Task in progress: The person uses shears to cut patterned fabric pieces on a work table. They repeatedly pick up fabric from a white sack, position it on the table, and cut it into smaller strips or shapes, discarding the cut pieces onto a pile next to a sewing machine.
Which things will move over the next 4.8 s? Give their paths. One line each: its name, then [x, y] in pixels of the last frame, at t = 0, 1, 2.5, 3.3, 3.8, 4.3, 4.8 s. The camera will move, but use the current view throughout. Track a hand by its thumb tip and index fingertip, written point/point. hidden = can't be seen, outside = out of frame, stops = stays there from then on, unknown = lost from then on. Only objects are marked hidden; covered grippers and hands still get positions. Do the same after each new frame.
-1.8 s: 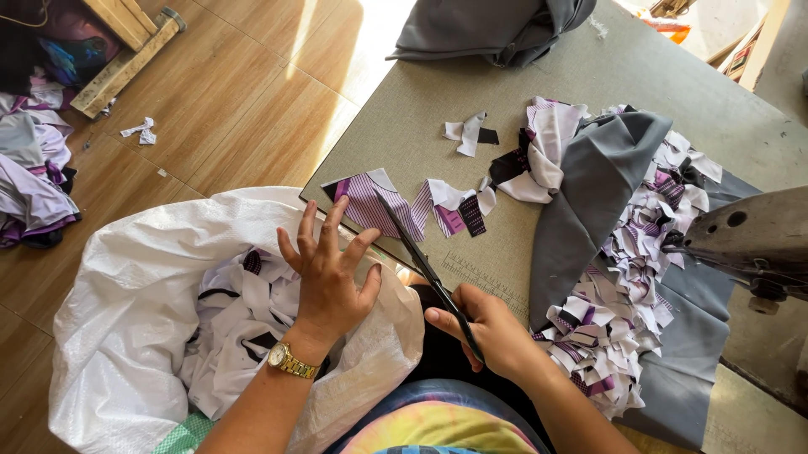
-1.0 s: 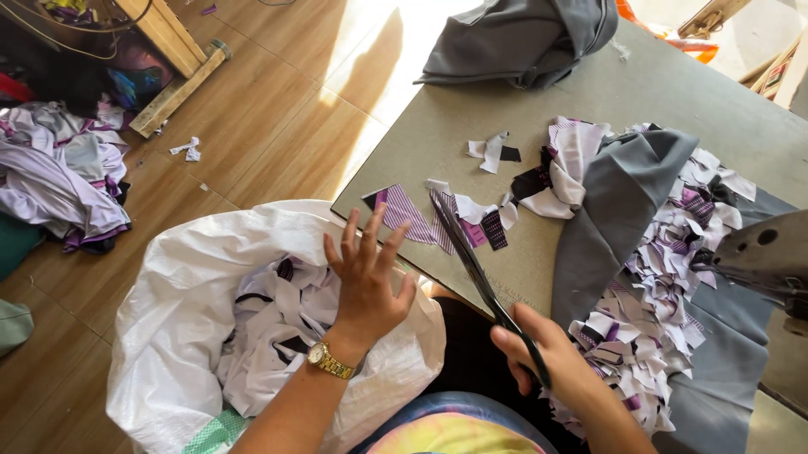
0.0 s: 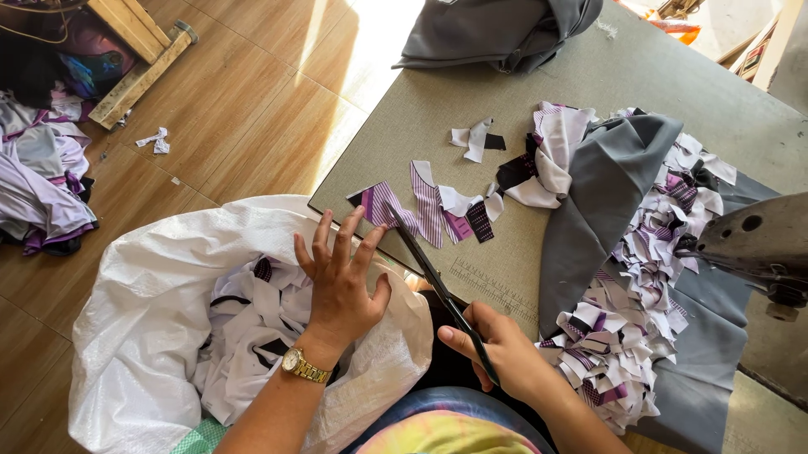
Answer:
black tailor's shears: [438, 285] [440, 266] [602, 307] [582, 284] [601, 318] [608, 322] [613, 321]
bunch of small fabric scraps: [462, 213] [462, 213] [457, 126] outside [807, 368] stops
white, purple and black fabric panel: [553, 151] [553, 151] [553, 151] [553, 151] [523, 154] [520, 165] [522, 158]
crumpled white and purple fabric piece: [526, 180] [526, 180] [526, 180] [526, 180] [502, 169] [498, 208] [523, 196]
left hand: [383, 278]/[385, 231] [385, 274]/[386, 229] [472, 117]/[469, 122] outside/[800, 416] [492, 199]/[496, 193] [560, 122]/[555, 120] unknown
right hand: [439, 334]/[465, 343] [441, 300]/[460, 312] [613, 348]/[620, 368] [604, 351]/[604, 364] [609, 352]/[608, 371] [615, 356]/[622, 380] [622, 355]/[628, 379]

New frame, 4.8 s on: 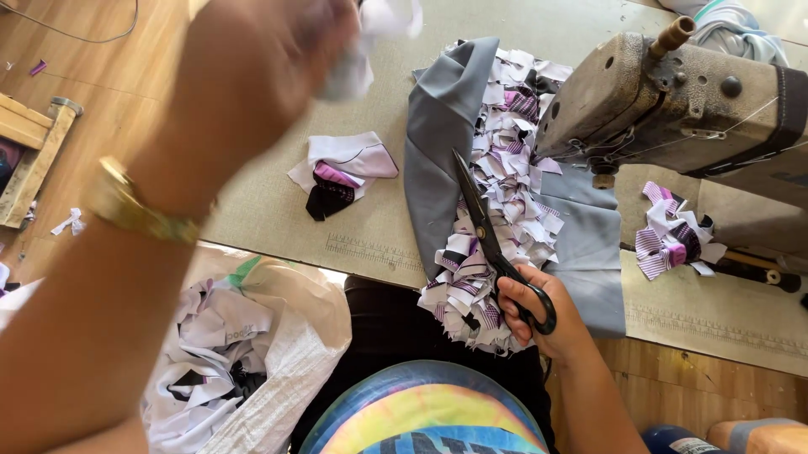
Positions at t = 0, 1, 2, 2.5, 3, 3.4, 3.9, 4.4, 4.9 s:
black tailor's shears: [492, 250] [516, 239] [517, 237] [559, 265] [521, 236] [527, 234] [532, 263] [464, 265] [455, 271]
white, purple and black fabric panel: [343, 126] [368, 116] hidden [298, 91] [316, 160] [270, 167] [307, 154] [279, 171] [291, 178]
crumpled white and purple fabric piece: [341, 170] [341, 170] [341, 170] [389, 75] [405, 79] stops
right hand: [499, 278]/[515, 298] outside [526, 274]/[534, 270] [373, 147]/[391, 90] [565, 276]/[568, 249] [567, 305]/[572, 269] [570, 346]/[568, 321] [529, 311]/[499, 306] [508, 317]/[489, 319]

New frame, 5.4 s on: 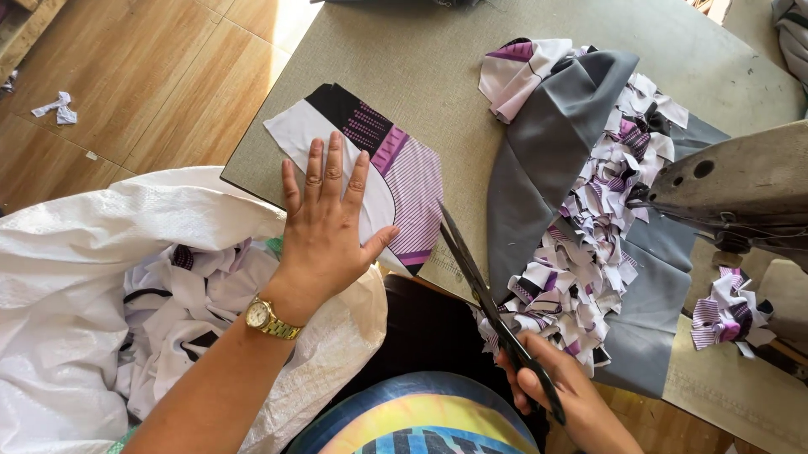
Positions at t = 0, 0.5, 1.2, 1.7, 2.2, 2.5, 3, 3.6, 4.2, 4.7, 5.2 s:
black tailor's shears: [492, 311] [482, 301] [468, 282] [449, 255] [445, 236] [480, 217] [492, 311] [454, 294] [448, 278] [442, 262] [446, 235]
white, purple and black fabric panel: [362, 174] [363, 173] [362, 174] [360, 175] [362, 175] [350, 171] [333, 161] [331, 169] [330, 171] [332, 170] [324, 170]
left hand: [398, 230]/[368, 150] [399, 236]/[366, 153] [399, 238]/[365, 154] [399, 238]/[365, 157] [399, 237]/[357, 155] [390, 212]/[339, 142] [373, 212]/[344, 169] [382, 212]/[342, 170] [383, 212]/[342, 169] [384, 212]/[341, 169] [384, 216]/[346, 174]
right hand: [519, 367]/[499, 365] [493, 348]/[499, 352] [472, 327]/[493, 338] [447, 296]/[476, 309] [439, 273]/[473, 288] [472, 249]/[495, 268] [504, 364]/[505, 372] [456, 337]/[471, 347] [447, 321]/[471, 333] [442, 304]/[466, 319] [442, 272]/[454, 291]

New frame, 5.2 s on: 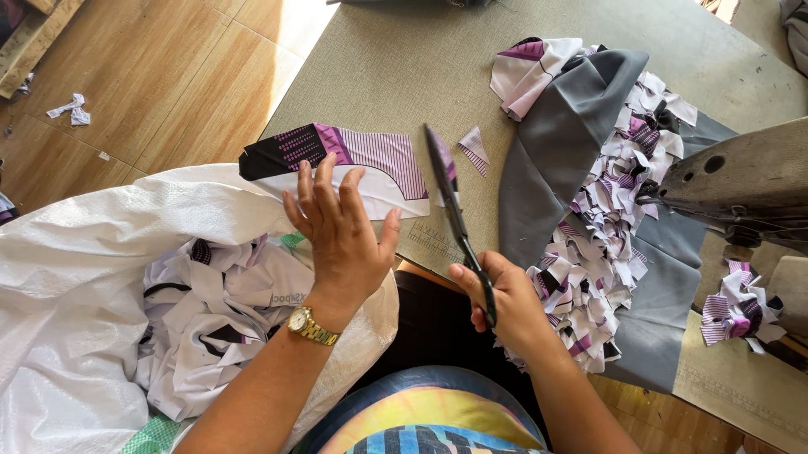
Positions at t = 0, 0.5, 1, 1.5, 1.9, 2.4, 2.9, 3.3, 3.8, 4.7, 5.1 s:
black tailor's shears: [460, 230] [486, 305] [452, 274] [448, 259] [437, 242] [424, 217] [489, 293] [450, 276] [446, 262] [420, 213] [484, 244]
left hand: [396, 213]/[360, 171] [385, 216]/[368, 171] [389, 226]/[390, 201] [387, 226]/[392, 202] [392, 227]/[393, 200] [391, 227]/[392, 201] [397, 234]/[387, 194] [393, 233]/[388, 203] [389, 235]/[388, 204] [395, 233]/[388, 200] [394, 234]/[369, 192]
right hand: [454, 268]/[465, 286] [492, 351]/[497, 361] [451, 317]/[477, 327] [448, 302]/[476, 317] [433, 287]/[452, 302] [417, 256]/[442, 274] [489, 329]/[503, 340] [452, 324]/[480, 334] [444, 306]/[473, 319] [412, 254]/[437, 272] [478, 287]/[497, 306]

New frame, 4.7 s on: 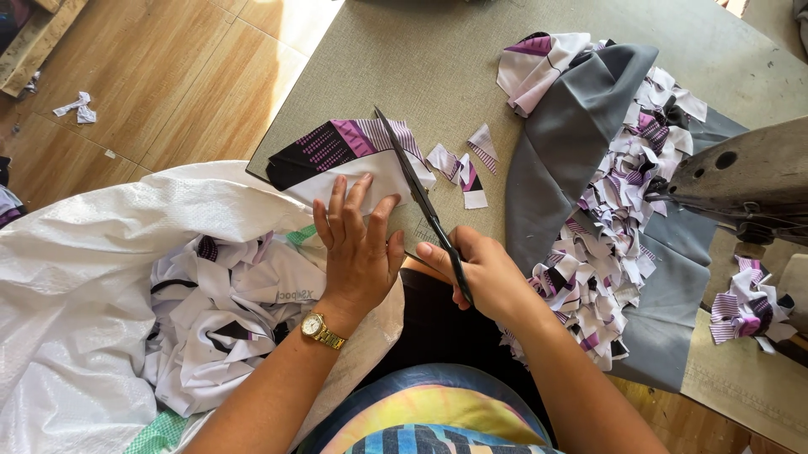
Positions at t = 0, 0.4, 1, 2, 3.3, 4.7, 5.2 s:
black tailor's shears: [427, 209] [491, 241] [439, 270] [438, 252] [491, 262] [417, 229] [409, 212]
left hand: [402, 230]/[395, 197] [401, 231]/[376, 188] [396, 229]/[375, 203] [399, 231]/[381, 209] [403, 235]/[388, 199] [397, 239]/[386, 209] [395, 239]/[386, 210]
right hand: [419, 250]/[444, 269] [486, 284]/[505, 303] [440, 316]/[471, 325] [433, 293]/[456, 305] [497, 304]/[502, 322] [413, 278]/[437, 294] [400, 251]/[430, 269]

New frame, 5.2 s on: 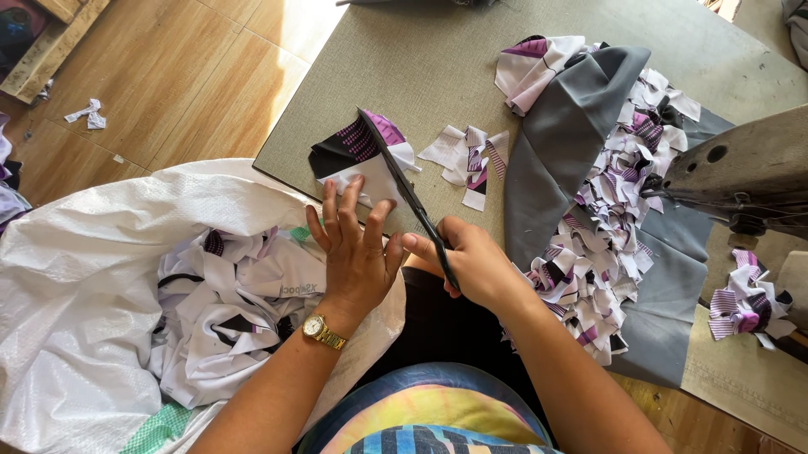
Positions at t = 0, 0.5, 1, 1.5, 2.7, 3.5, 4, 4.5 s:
black tailor's shears: [414, 206] [452, 244] [481, 287] [442, 269] [423, 226] [466, 291] [430, 268] [415, 241]
white, purple and black fabric panel: [359, 159] [369, 153] [378, 160] [380, 161] [373, 169] [373, 167] stops
left hand: [401, 233]/[391, 205] [405, 228]/[400, 193] [400, 242]/[391, 197] [402, 240]/[394, 200] [406, 257]/[398, 211] [387, 254]/[382, 205] stops
right hand: [405, 243]/[434, 262] [450, 278]/[469, 294] [486, 336]/[504, 347] [439, 315]/[472, 326] [412, 265]/[437, 284] [470, 341]/[496, 346] [428, 313]/[461, 322] [406, 285]/[430, 301]

